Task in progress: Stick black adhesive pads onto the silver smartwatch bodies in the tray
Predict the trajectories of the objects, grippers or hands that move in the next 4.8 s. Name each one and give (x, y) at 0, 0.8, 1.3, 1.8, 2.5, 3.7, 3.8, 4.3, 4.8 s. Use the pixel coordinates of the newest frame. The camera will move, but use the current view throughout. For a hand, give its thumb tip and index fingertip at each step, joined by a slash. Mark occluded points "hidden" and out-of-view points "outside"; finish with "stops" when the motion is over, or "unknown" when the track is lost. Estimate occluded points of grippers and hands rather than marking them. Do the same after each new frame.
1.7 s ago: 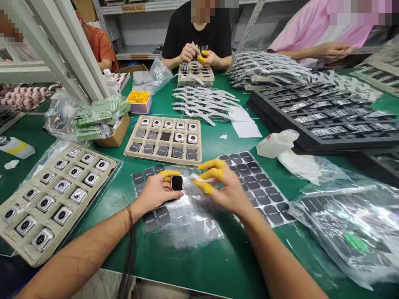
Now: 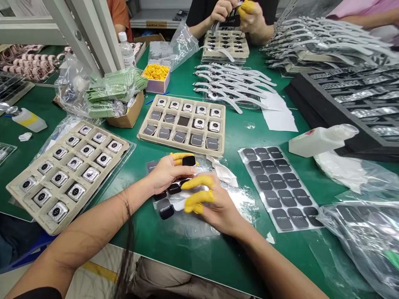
silver smartwatch body: (189, 161) (199, 181) (199, 180) (175, 142) hidden (184, 120) stops
silver smartwatch body: (199, 124) (199, 124) (199, 124) (199, 124) (201, 119) (199, 177) (196, 171) stops
small white wipe: (224, 173) (224, 173) (224, 173) (224, 173) (224, 173) (224, 173) (224, 173) (233, 172) (195, 169)
clear sheet of black pads: (165, 189) (169, 180) (169, 180) (174, 189) (172, 188) (172, 196) stops
black adhesive pad: (186, 184) (201, 180) (201, 180) (175, 142) hidden (184, 120) stops
left hand: (199, 171)/(196, 161) (203, 190)/(198, 191) (204, 191)/(198, 191) (188, 150)/(182, 135) (196, 122)/(195, 120) (203, 191)/(200, 170) (204, 187)/(197, 165) (199, 187)/(197, 169) (199, 187)/(196, 172)
right hand: (194, 202)/(192, 208) (205, 175)/(206, 173) (203, 174)/(204, 173) (182, 190)/(180, 180) (182, 191)/(179, 185) (211, 173)/(208, 178) (209, 190)/(209, 197) (223, 172)/(230, 181) (201, 171)/(200, 170)

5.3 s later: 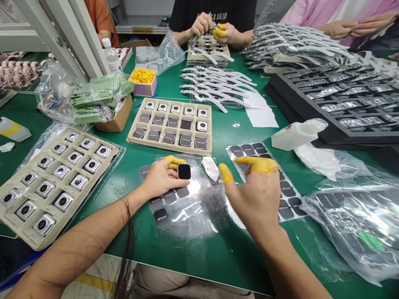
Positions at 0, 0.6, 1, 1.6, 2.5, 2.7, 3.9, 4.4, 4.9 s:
silver smartwatch body: (184, 171) (186, 175) (186, 173) (183, 170) (190, 178) (190, 180) (186, 172) (182, 110) (185, 117)
clear sheet of black pads: (165, 199) (165, 199) (165, 199) (161, 198) (162, 189) (162, 189) (162, 189) (162, 184) (169, 192)
black adhesive pad: (162, 218) (162, 218) (162, 218) (159, 204) (191, 178) (191, 179) (186, 172) (182, 110) (185, 117)
left hand: (191, 186)/(185, 167) (191, 189)/(187, 168) (190, 189)/(187, 170) (189, 183)/(184, 165) (192, 191)/(189, 182) (190, 189)/(185, 190) (193, 189)/(185, 166) (196, 123)/(191, 111) (205, 133)/(205, 129)
right hand: (220, 170)/(227, 162) (188, 188)/(182, 171) (198, 180)/(191, 164) (170, 202)/(165, 200) (195, 174)/(197, 174) (193, 178)/(195, 175) (197, 177)/(199, 158) (180, 192)/(175, 177) (203, 178)/(199, 167)

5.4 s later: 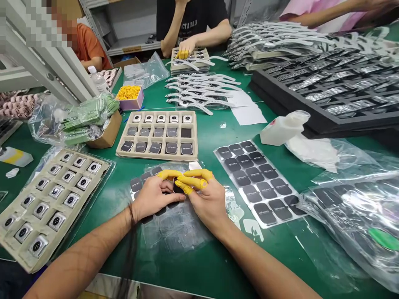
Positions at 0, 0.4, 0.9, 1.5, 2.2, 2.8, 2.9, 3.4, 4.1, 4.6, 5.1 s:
silver smartwatch body: (179, 187) (174, 178) (177, 183) (172, 176) (167, 172) (181, 186) (181, 187) (182, 187) (181, 188) (177, 184) (175, 126)
small white wipe: (195, 166) (197, 170) (180, 182) (197, 177) (196, 171) stops
black adhesive pad: hidden (170, 202) (170, 202) (170, 202) (165, 200) (179, 186) (179, 187) (179, 187) (180, 188) (177, 184) (175, 126)
left hand: (185, 199)/(180, 178) (180, 190)/(175, 170) (179, 195)/(181, 177) (178, 191)/(175, 172) (172, 183)/(171, 169) (184, 198)/(180, 194) (185, 198)/(179, 195) (185, 198)/(179, 196) (182, 198)/(179, 195) (181, 196)/(180, 176) (185, 143)/(182, 127)
right hand: (186, 182)/(179, 181) (197, 175)/(196, 163) (178, 183)/(175, 180) (187, 184)/(188, 176) (172, 192)/(168, 197) (180, 183)/(185, 180) (181, 184)/(185, 180) (180, 186)/(185, 180) (180, 185)/(184, 181) (179, 200)/(171, 180) (163, 205)/(161, 189)

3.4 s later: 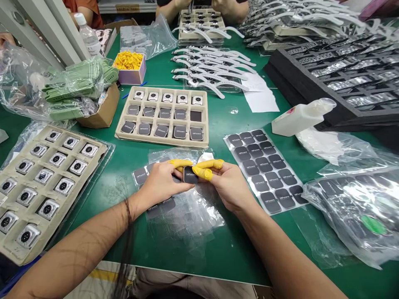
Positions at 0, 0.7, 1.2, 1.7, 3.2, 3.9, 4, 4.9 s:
silver smartwatch body: (190, 174) (189, 175) (185, 171) (187, 105) (195, 116) stops
silver smartwatch body: (197, 100) (197, 100) (197, 100) (197, 100) (177, 165) (179, 172) (182, 172) (176, 173)
small white wipe: (206, 156) (206, 156) (206, 156) (206, 156) (207, 165) (177, 169) (183, 168) (173, 175)
black adhesive pad: (191, 174) (190, 175) (186, 172) (188, 105) (195, 116) stops
left hand: (194, 186)/(187, 184) (191, 186)/(188, 182) (190, 184)/(188, 162) (196, 126)/(192, 108) (187, 178)/(177, 157) (184, 187)/(186, 166) stops
right hand: (193, 174)/(195, 167) (192, 173)/(194, 168) (187, 188)/(181, 167) (171, 193)/(168, 176) (206, 163)/(204, 156) (188, 172)/(184, 169) stops

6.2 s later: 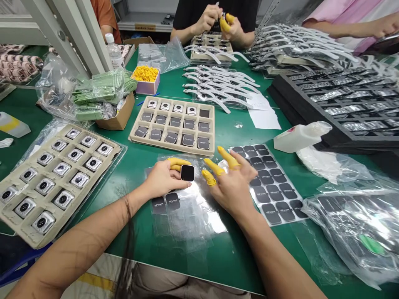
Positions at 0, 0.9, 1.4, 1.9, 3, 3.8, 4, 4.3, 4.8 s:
silver smartwatch body: (187, 173) (180, 161) (192, 179) (192, 180) (192, 180) (189, 176) (182, 167) (201, 110) (206, 112)
black adhesive pad: (173, 201) (182, 183) (194, 179) (193, 179) (193, 180) (189, 176) (182, 167) (201, 110) (206, 112)
left hand: (193, 187)/(190, 167) (188, 173)/(184, 159) (193, 190)/(194, 173) (193, 190)/(196, 172) (192, 189)/(196, 173) (196, 189)/(192, 169) (189, 182)/(182, 159) (209, 128)/(207, 112) (189, 112)/(192, 108)
right hand: (204, 176)/(202, 164) (186, 199)/(184, 207) (196, 175)/(197, 173) (195, 176)/(198, 173) (196, 176)/(198, 173) (192, 187)/(188, 169) (196, 179)/(194, 163) (182, 189)/(178, 176) (183, 189)/(178, 177)

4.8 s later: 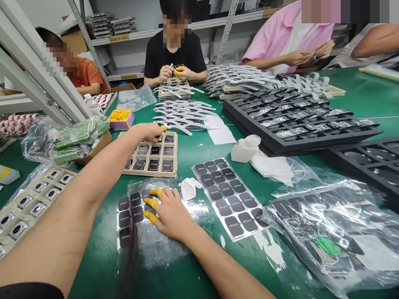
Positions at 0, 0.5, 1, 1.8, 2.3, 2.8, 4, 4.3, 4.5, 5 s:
silver smartwatch body: (158, 138) (146, 195) (146, 186) (154, 199) (152, 201) (144, 181) (160, 199) stops
small white wipe: (190, 188) (190, 188) (191, 184) (152, 199) (150, 201) (172, 182) stops
black adhesive pad: hidden hidden hidden hidden hidden (150, 208) (158, 199) stops
left hand: (156, 142)/(159, 138) (154, 201)/(153, 191) (152, 190)/(149, 181) (159, 213)/(164, 194) (161, 214)/(164, 194) (148, 190)/(149, 175) (162, 210)/(164, 199) (163, 210)/(164, 201) (163, 209)/(162, 209) (163, 210)/(165, 192)
right hand: (146, 214)/(145, 202) (153, 204)/(147, 196) (168, 197)/(170, 192) (158, 200)/(156, 198) (157, 197)/(158, 196) (151, 210)/(149, 196) (159, 194)/(165, 193) stops

